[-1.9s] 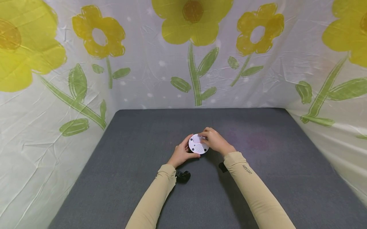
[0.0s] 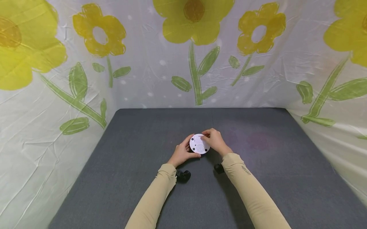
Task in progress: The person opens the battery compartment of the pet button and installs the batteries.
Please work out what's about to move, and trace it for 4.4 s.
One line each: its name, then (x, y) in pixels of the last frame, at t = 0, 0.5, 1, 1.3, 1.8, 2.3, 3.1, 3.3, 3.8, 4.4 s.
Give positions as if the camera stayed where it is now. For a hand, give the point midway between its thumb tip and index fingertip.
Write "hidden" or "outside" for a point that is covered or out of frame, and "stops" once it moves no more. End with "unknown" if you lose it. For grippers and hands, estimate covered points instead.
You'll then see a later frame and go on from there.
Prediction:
blue and white pet button: (200, 144) (200, 144) (199, 144) (200, 144) (205, 138) (204, 131) (203, 140) stops
left hand: (194, 144) (194, 144) (194, 144) (193, 145) (196, 139) (194, 132) (196, 141) (196, 141) (196, 141) (183, 137)
right hand: (198, 136) (198, 136) (199, 135) (203, 140) (207, 136) (207, 131) (204, 140) (205, 140) (206, 140) (224, 134)

